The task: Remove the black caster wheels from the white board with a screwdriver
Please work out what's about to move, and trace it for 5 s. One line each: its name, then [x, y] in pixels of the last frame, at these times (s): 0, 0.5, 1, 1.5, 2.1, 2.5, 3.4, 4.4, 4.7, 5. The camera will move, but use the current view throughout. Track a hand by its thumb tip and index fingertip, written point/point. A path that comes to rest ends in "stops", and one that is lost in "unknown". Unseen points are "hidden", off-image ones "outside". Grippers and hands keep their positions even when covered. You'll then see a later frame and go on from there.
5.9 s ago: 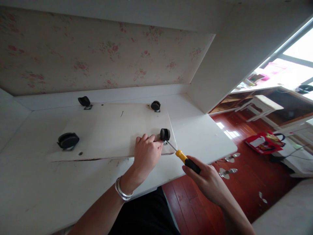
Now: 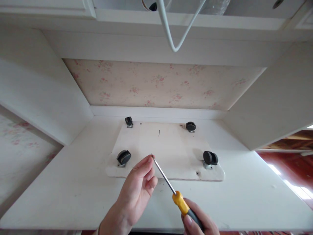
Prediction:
yellow and black screwdriver: hidden hidden [186, 202] [239, 211] [298, 208] [271, 183] [253, 169] [235, 157] [235, 155] [234, 154]
small metal screw: [153, 157] [156, 156] [163, 157] [208, 157] [225, 172] [216, 166] hidden hidden hidden hidden
left hand: [153, 159]/[151, 163] [157, 158]/[154, 166] [165, 159]/[165, 162] [194, 179]/[196, 184] [201, 185]/[212, 179] [205, 179]/[215, 176] [209, 181]/[213, 175] stops

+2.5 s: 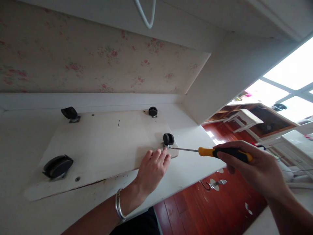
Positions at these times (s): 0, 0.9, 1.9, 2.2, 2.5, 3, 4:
yellow and black screwdriver: [206, 152] [195, 144] [183, 137] [182, 136] [182, 134] [182, 135] [180, 136]
right hand: [218, 152]/[220, 148] [202, 141]/[206, 141] [190, 131]/[187, 119] [191, 130]/[185, 114] [188, 126]/[185, 114] [190, 126]/[184, 111] [188, 128]/[185, 109]

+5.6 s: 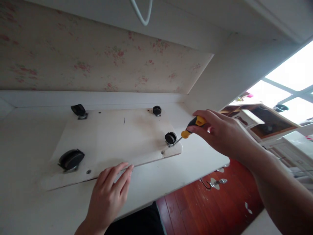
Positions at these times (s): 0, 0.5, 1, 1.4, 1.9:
left hand: [129, 176]/[134, 168] [124, 175]/[129, 167] [96, 165]/[108, 158] [100, 170]/[111, 164] [91, 177]/[113, 175]

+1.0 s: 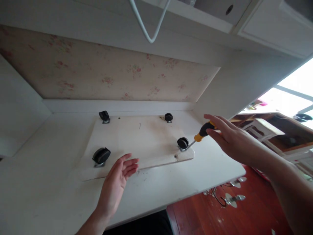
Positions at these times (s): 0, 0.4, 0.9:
left hand: [125, 160]/[131, 156] [127, 164]/[134, 161] [120, 170]/[137, 170]

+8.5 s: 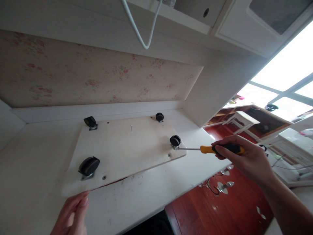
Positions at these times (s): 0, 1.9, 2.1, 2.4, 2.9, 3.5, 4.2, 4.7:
yellow and black screwdriver: [207, 149] [184, 137] [186, 139] [186, 140] [184, 140] [182, 139] [185, 138] [185, 139]
left hand: [85, 196]/[85, 196] [88, 200]/[94, 194] [89, 201]/[93, 194] [94, 202]/[96, 196] [99, 203]/[99, 196] [100, 200]/[98, 193] stops
right hand: [215, 147]/[219, 145] [189, 131]/[191, 125] [188, 132]/[193, 126] [190, 135]/[192, 127] unknown

